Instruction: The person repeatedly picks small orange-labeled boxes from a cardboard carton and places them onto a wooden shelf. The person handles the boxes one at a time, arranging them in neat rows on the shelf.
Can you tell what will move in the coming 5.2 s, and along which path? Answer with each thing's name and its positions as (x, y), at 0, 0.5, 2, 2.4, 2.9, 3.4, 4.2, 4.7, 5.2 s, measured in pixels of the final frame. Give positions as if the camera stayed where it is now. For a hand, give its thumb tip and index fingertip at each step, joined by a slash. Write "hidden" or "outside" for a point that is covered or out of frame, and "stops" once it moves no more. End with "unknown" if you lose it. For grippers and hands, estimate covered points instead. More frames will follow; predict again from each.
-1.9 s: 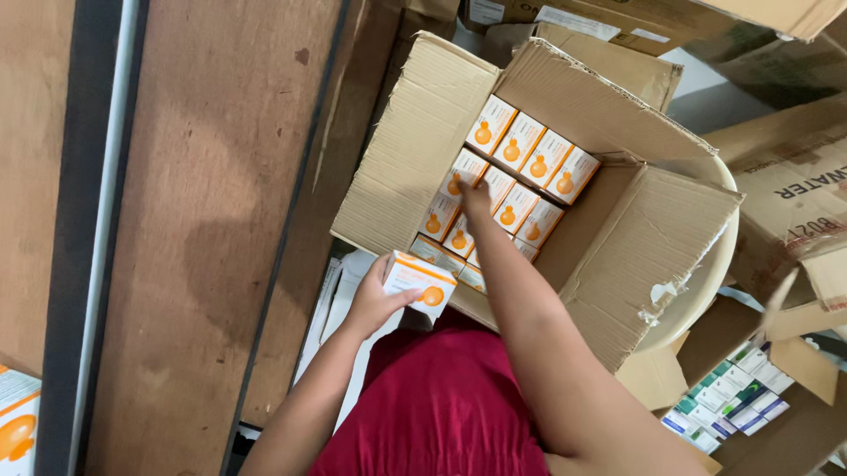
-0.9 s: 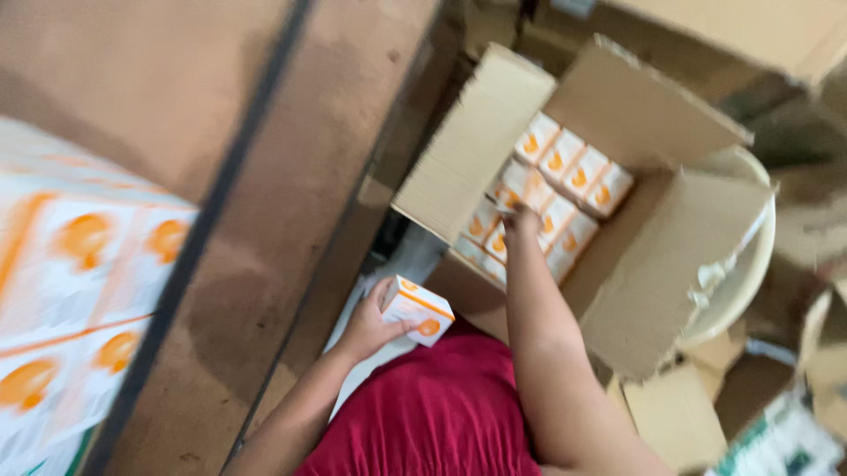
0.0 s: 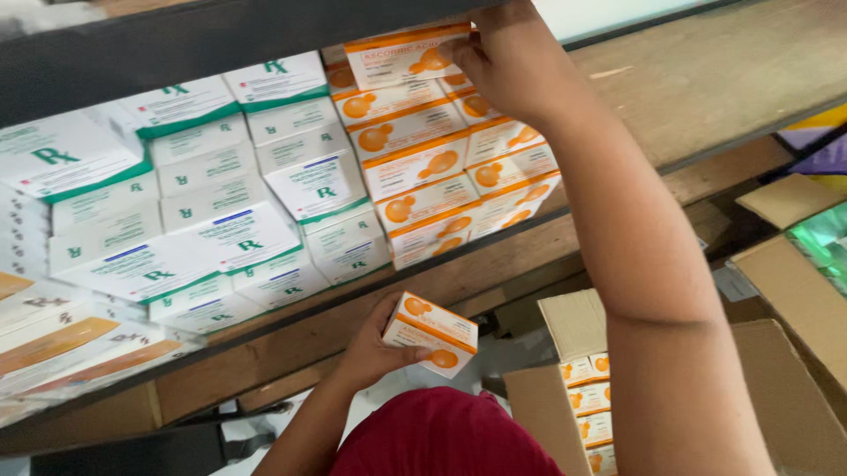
orange and white vitamin box: (431, 335) (413, 300) hidden hidden hidden hidden hidden hidden hidden
orange and white vitamin box: hidden hidden hidden hidden (591, 384) (569, 381) (579, 350) (541, 330) (529, 319)
orange and white vitamin box: hidden hidden hidden hidden (573, 356) (573, 356) (555, 354) (545, 354) (600, 339)
left hand: (424, 353)/(412, 296) (404, 326)/(381, 259) (515, 254)/(509, 230) (583, 350)/(596, 328) (579, 379)/(586, 354) (559, 366)/(558, 345) (581, 356)/(570, 334) (547, 335)/(532, 319) (535, 325)/(524, 308)
right hand: (451, 46)/(460, 17) (431, 81)/(452, 22) unknown

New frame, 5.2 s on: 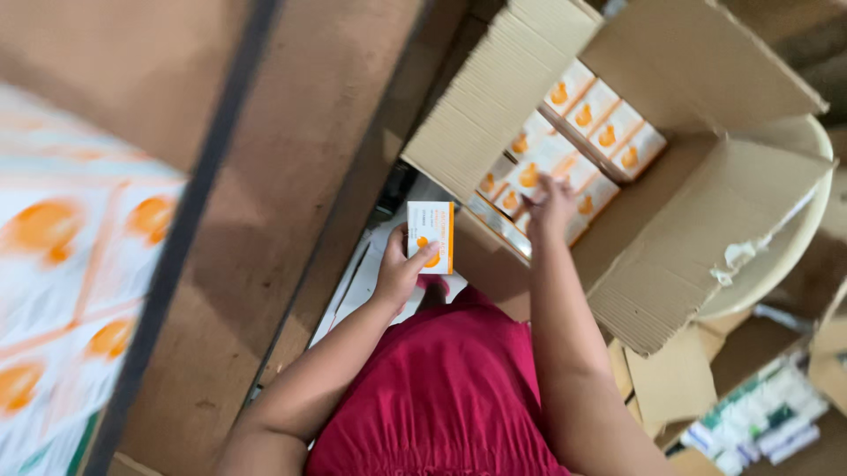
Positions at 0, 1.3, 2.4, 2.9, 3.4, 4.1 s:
orange and white vitamin box: (430, 238) (280, 404) outside outside hidden hidden
orange and white vitamin box: (543, 168) outside outside outside outside hidden
left hand: (435, 246)/(423, 223) (274, 443)/(261, 369) outside outside outside (516, 276)/(510, 235)
right hand: (544, 177)/(558, 180) outside outside outside outside (539, 244)/(550, 239)

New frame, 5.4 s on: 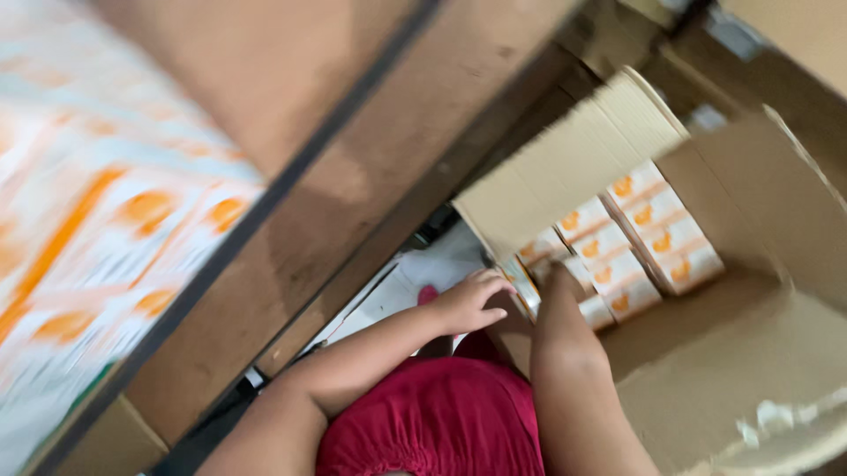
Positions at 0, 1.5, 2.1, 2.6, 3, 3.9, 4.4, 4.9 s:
orange and white vitamin box: (569, 275) outside stops
orange and white vitamin box: hidden hidden (582, 296) (586, 291) (590, 256) (360, 261) hidden hidden
left hand: (502, 315)/(512, 292) (152, 396)/(125, 407) (487, 285)/(492, 268) (476, 275)/(480, 258) (478, 285)/(483, 268) (353, 413)/(239, 401) (122, 311)/outside (182, 357)/outside
right hand: (554, 243)/(568, 252) outside (607, 255)/(627, 248) (565, 270)/(596, 287) (586, 255)/(576, 255) (418, 283)/(481, 199) unknown

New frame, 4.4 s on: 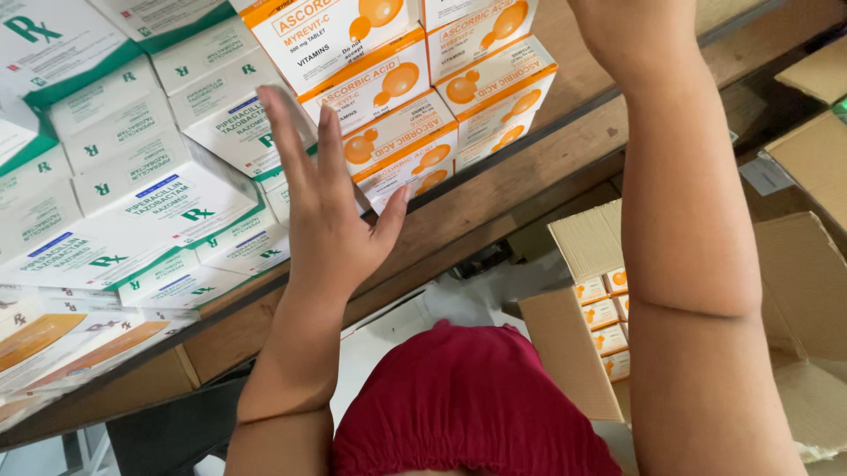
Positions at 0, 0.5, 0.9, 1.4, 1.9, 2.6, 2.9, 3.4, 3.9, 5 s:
orange and white vitamin box: hidden hidden hidden (564, 364) (574, 359) (594, 309) (579, 261) (437, 113) (393, 137) (393, 137)
left hand: (410, 182)/(326, 119) (438, 226)/(390, 200) (552, 299)/(566, 266) (577, 307)/(585, 277) (562, 302)/(568, 278) (591, 308)/(590, 274) (564, 284)/(546, 226) (445, 208)/(351, 154) (464, 265)/(411, 274) (548, 259)/(568, 222)

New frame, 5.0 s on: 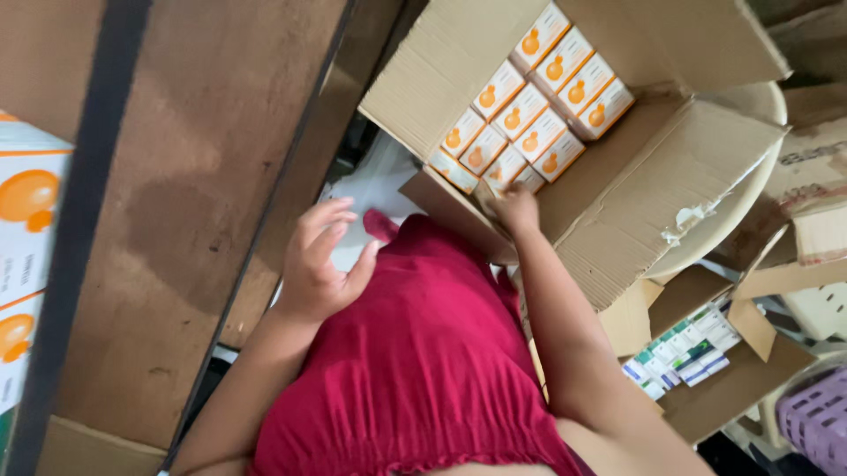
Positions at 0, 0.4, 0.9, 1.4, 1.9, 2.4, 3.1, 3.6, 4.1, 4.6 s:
open cardboard carton: (576, 139) (576, 139) (576, 139) (576, 139) (576, 139) (576, 139) (609, 161) (592, 154) (609, 143) (597, 161)
orange and white vitamin box: (490, 198) (439, 256) outside hidden hidden hidden hidden hidden hidden hidden
left hand: (372, 240)/(343, 212) (391, 280)/(360, 184) outside (4, 430)/outside (231, 393)/(125, 473) (469, 238)/(433, 169) (479, 138)/(462, 89) (463, 134)/(449, 94) (504, 107)/(502, 55) (474, 175)/(472, 151)
right hand: (490, 197)/(509, 187) (458, 277)/(508, 240) (254, 391)/(268, 340) outside (262, 204)/(246, 141) (702, 288)/(745, 293) (725, 206)/(779, 219) (726, 204)/(780, 215) (711, 222)/(767, 237) (711, 228)/(772, 241)

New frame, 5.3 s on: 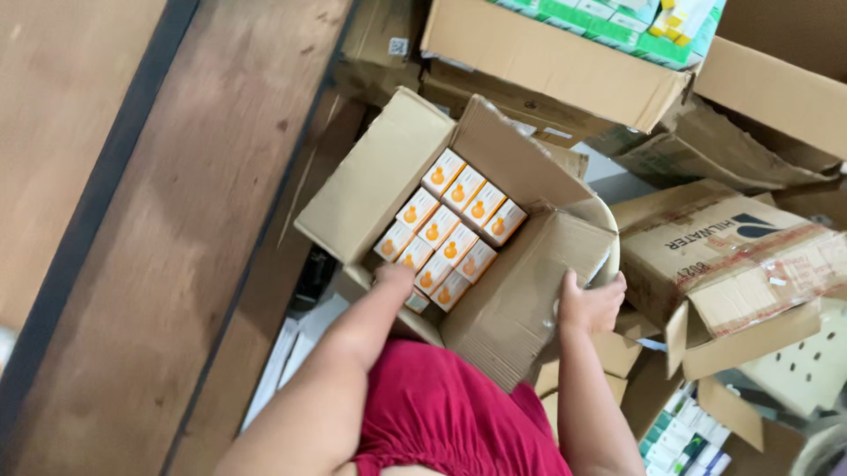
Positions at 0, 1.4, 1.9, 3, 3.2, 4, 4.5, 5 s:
open cardboard carton: (470, 238) (395, 237) stops
orange and white vitamin box: (393, 280) outside outside hidden hidden outside outside outside
left hand: (406, 284)/(403, 278) outside (41, 449)/outside (198, 361)/(169, 356) (224, 351)/(200, 345) (214, 374)/(196, 372) (208, 399)/(190, 400) (210, 396)/(193, 397)
right hand: (571, 276)/(624, 280) (33, 259)/outside (48, 228)/outside (336, 162)/(341, 166) (394, 259)/(400, 247) (178, 229)/(161, 209) outside outside

